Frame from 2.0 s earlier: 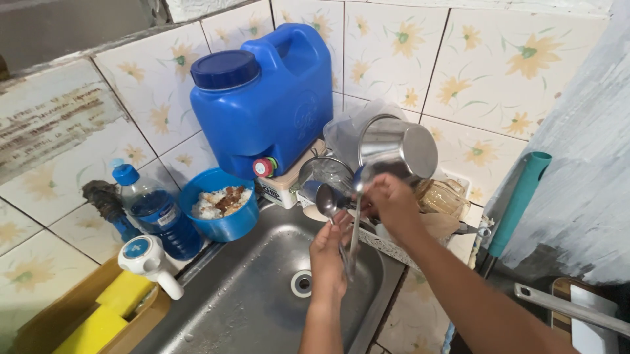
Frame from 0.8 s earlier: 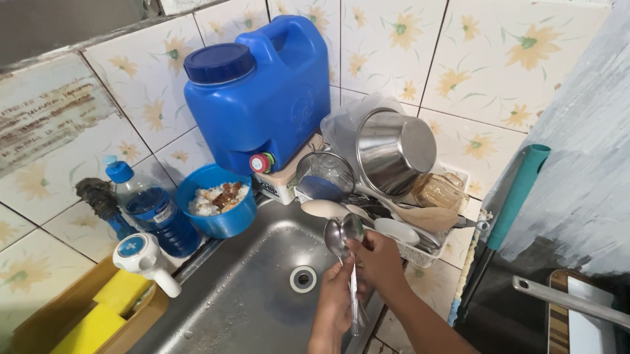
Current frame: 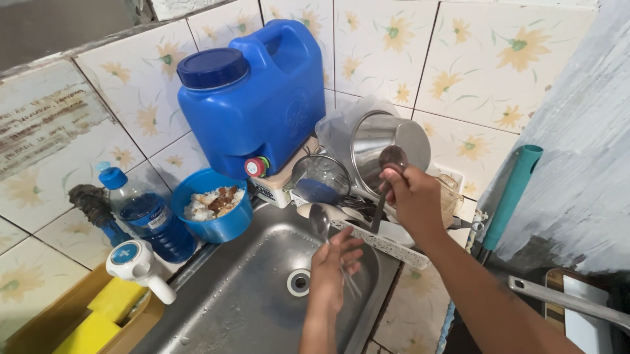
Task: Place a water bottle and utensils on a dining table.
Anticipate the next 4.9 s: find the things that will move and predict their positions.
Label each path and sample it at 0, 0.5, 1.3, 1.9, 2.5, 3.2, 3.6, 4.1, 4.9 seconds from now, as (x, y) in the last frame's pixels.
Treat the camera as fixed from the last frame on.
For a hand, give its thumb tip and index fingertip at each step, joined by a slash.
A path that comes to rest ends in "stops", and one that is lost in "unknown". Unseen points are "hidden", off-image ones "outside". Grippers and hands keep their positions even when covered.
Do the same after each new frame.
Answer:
metal spoon: (385, 190) (405, 188) (407, 188) (403, 190) (399, 197) (307, 221) (303, 222) (302, 214) (306, 239)
metal spoon: (333, 248) (346, 190) (351, 195) (365, 206) hidden hidden hidden hidden hidden
left hand: (335, 238)/(349, 231) (351, 190)/(357, 186) (366, 200)/(369, 196) (389, 218)/(382, 215) (363, 216)/(358, 198) (315, 231)/(329, 232) (312, 232)/(326, 232) (311, 224)/(327, 225) (314, 249)/(331, 249)
right hand: (388, 172)/(384, 177) (409, 167)/(406, 168) (412, 167)/(411, 169) (402, 173)/(404, 174) (399, 180)/(400, 181) (359, 204)/(351, 200) (355, 202)/(353, 203) (334, 158)/(327, 145) (366, 235)/(355, 222)

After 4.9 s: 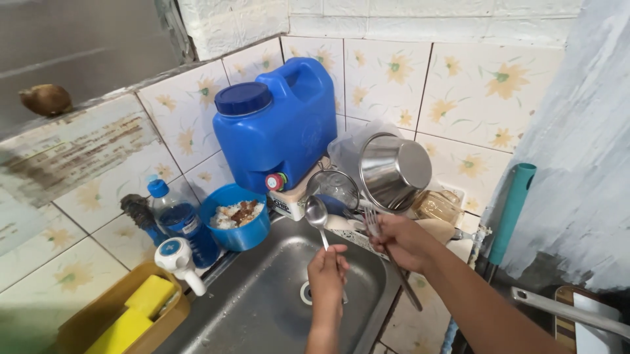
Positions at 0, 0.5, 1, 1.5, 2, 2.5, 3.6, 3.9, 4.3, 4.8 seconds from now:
metal spoon: (325, 239) (351, 317) outside outside outside hidden hidden hidden hidden hidden
metal fork: (390, 256) (430, 320) outside outside outside hidden hidden hidden hidden hidden
left hand: (331, 247)/(345, 249) (356, 326)/(373, 327) outside outside outside unknown
right hand: (376, 237)/(366, 226) (423, 295)/(422, 305) outside outside outside unknown

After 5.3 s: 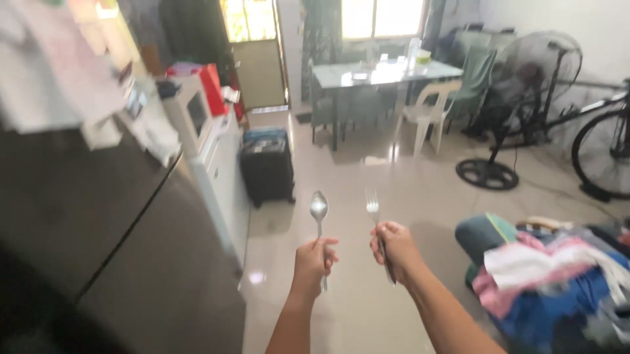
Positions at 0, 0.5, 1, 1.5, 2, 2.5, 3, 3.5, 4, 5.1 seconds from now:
metal spoon: (320, 234) (337, 154) (352, 109) (365, 91) (377, 77) (384, 71) (376, 72) (370, 77) (363, 86) (364, 99)
metal fork: (379, 234) (377, 155) (378, 102) (385, 88) (391, 76) (401, 71) (390, 72) (382, 72) (373, 84) (366, 103)
left hand: (322, 237)/(336, 241) (339, 159)/(348, 163) (352, 114)/(360, 117) (365, 95)/(371, 98) (377, 80)/(382, 83) (384, 74)/(389, 76) (376, 75)/(381, 76) (369, 82)/(370, 81) (363, 88)/(365, 89) (365, 101)/(363, 101)
right hand: (380, 225)/(374, 233) (379, 150)/(374, 157) (379, 100)/(376, 106) (385, 87)/(382, 92) (392, 75)/(389, 79) (401, 71)/(398, 74) (389, 72)/(387, 75) (382, 73)/(380, 74) (374, 84)/(371, 86) (366, 102)/(366, 102)

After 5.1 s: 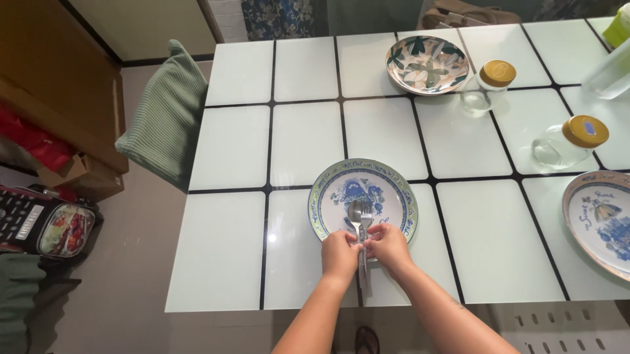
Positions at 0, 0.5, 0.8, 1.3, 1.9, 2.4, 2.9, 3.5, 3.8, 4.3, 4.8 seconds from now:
metal spoon: (358, 237) (360, 237) (372, 236) (368, 242) (358, 245) (358, 245) (337, 256) (337, 256) hidden hidden hidden
metal fork: (366, 239) (367, 240) (377, 239) (385, 244) (382, 246) (379, 243) (363, 268) hidden hidden hidden hidden
left hand: (360, 245)/(354, 240) (364, 245)/(357, 244) (377, 248)/(369, 245) (375, 251)/(366, 247) (360, 256)/(352, 248) (362, 253)/(352, 247) (321, 241)/(297, 208) outside outside unknown
right hand: (367, 241)/(368, 232) (368, 244)/(370, 236) (382, 243)/(380, 236) (385, 247)/(387, 238) (384, 246)/(383, 239) (379, 243)/(382, 237) (329, 247)/(340, 198) outside/(50, 294) outside unknown

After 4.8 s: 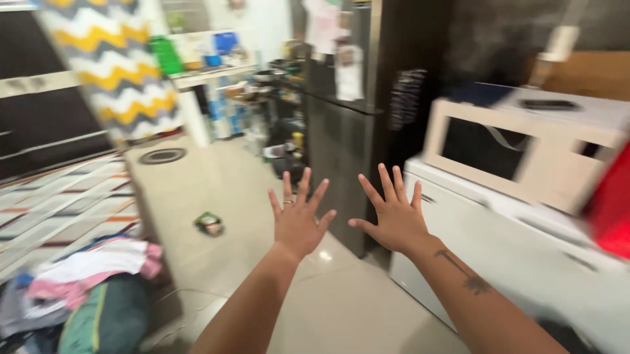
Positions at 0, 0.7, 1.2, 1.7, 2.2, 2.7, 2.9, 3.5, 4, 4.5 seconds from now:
left hand: (334, 212)/(326, 180) (238, 170)/(226, 147) (209, 138)/(200, 120) (216, 116)/(207, 102) (214, 103)/(206, 91) (211, 88)/(204, 77) (212, 84)/(206, 73) (211, 70)/(205, 60) (202, 66)/(197, 56) (195, 63)/(191, 54)
right hand: (348, 225)/(363, 178) (255, 173)/(255, 143) (226, 140)/(227, 117) (229, 119)/(229, 100) (227, 108)/(226, 92) (221, 91)/(222, 78) (221, 88)/(222, 76) (219, 75)/(219, 63) (211, 69)/(211, 58) (206, 66)/(207, 57)

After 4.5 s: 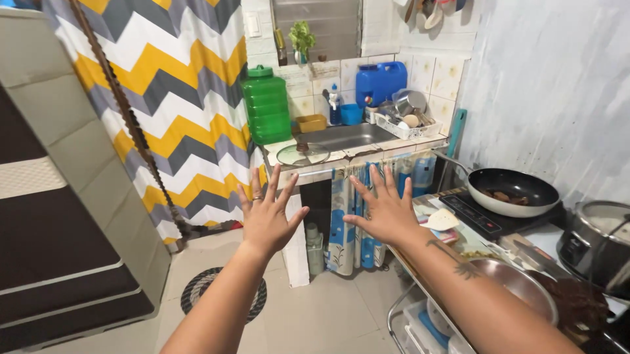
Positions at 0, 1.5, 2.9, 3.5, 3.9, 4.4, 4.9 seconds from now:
left hand: (306, 209)/(296, 174) (330, 119)/(328, 99) (386, 103)/(388, 88) (400, 102)/(402, 88) (404, 114)/(406, 109) (405, 120)/(407, 121) (404, 122)/(407, 123)
right hand: (345, 220)/(353, 179) (347, 130)/(356, 110) (395, 114)/(407, 99) (405, 109)/(415, 95) (415, 118)/(417, 114) (415, 123)/(413, 121) (410, 125)/(410, 123)

